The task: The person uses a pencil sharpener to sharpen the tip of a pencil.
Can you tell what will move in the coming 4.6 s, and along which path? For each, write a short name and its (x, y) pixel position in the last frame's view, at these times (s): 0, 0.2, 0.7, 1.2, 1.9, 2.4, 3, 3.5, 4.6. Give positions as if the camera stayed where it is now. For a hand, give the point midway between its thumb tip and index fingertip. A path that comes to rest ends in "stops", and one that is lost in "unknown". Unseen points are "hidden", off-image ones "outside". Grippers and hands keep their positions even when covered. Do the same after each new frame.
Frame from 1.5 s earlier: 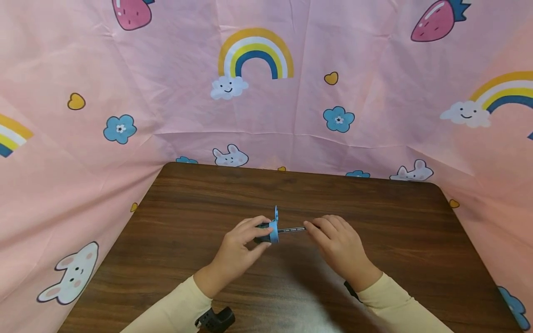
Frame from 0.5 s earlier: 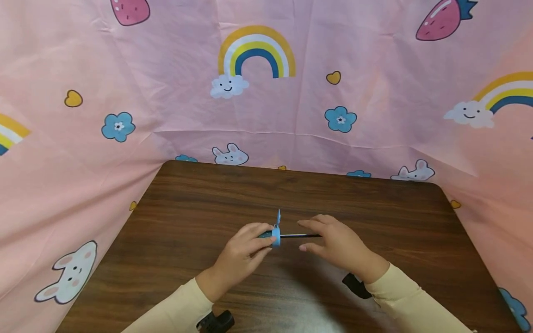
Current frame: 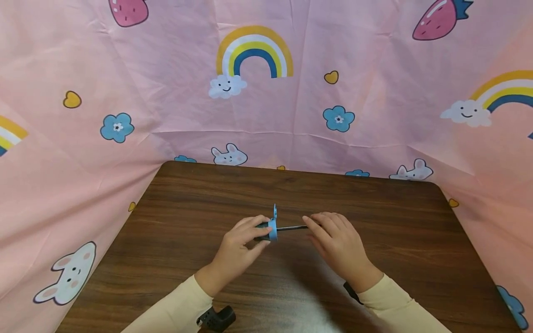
blue pencil sharpener with flip lid: (267, 230) (271, 233) (276, 246) (269, 230) (270, 237) (275, 238) (269, 228) stops
black striped pencil: (305, 227) (308, 231) (312, 251) (307, 228) (307, 237) (311, 239) (306, 225) (308, 229) (309, 229)
left hand: (263, 236) (267, 239) (271, 253) (265, 236) (267, 242) (269, 245) (265, 233) stops
right hand: (296, 226) (298, 228) (301, 255) (295, 228) (296, 240) (294, 241) (294, 223) stops

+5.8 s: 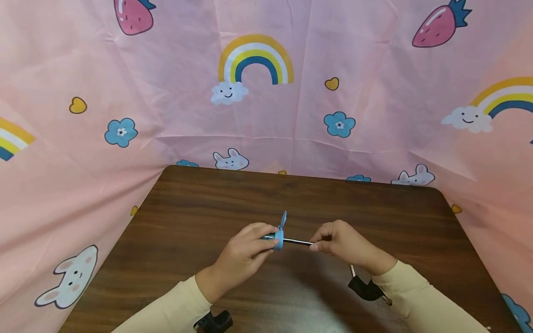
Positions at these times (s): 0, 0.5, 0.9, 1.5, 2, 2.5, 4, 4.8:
blue pencil sharpener with flip lid: (274, 240) (270, 232) (269, 231) (278, 247) (279, 252) (267, 229) (275, 241) (261, 229)
black striped pencil: (311, 244) (308, 230) (307, 228) (313, 252) (313, 255) (305, 225) (312, 244) (324, 235)
left hand: (269, 245) (266, 237) (266, 235) (271, 254) (275, 260) (264, 232) (270, 248) (256, 233)
right hand: (301, 249) (293, 229) (299, 229) (299, 256) (303, 258) (298, 226) (302, 247) (315, 239)

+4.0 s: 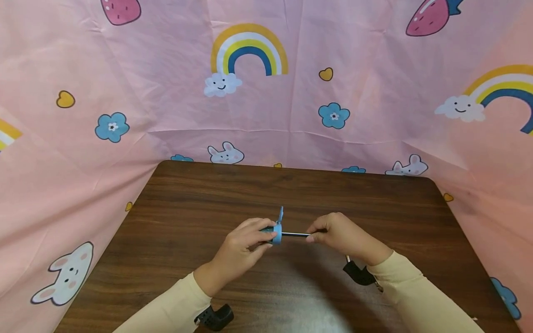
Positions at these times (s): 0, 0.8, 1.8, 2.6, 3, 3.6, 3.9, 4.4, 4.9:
blue pencil sharpener with flip lid: (272, 233) (257, 222) (254, 222) (257, 223) (261, 223) (265, 224) (267, 225) (270, 226) (273, 226)
black striped pencil: (307, 236) (320, 226) (329, 220) (347, 222) (358, 226) (363, 232) (364, 235) (363, 239) (364, 242)
left hand: (266, 240) (252, 226) (251, 223) (254, 223) (258, 222) (261, 224) (263, 225) (266, 225) (267, 225)
right hand: (298, 239) (311, 231) (322, 224) (338, 225) (347, 228) (355, 236) (355, 239) (354, 244) (354, 246)

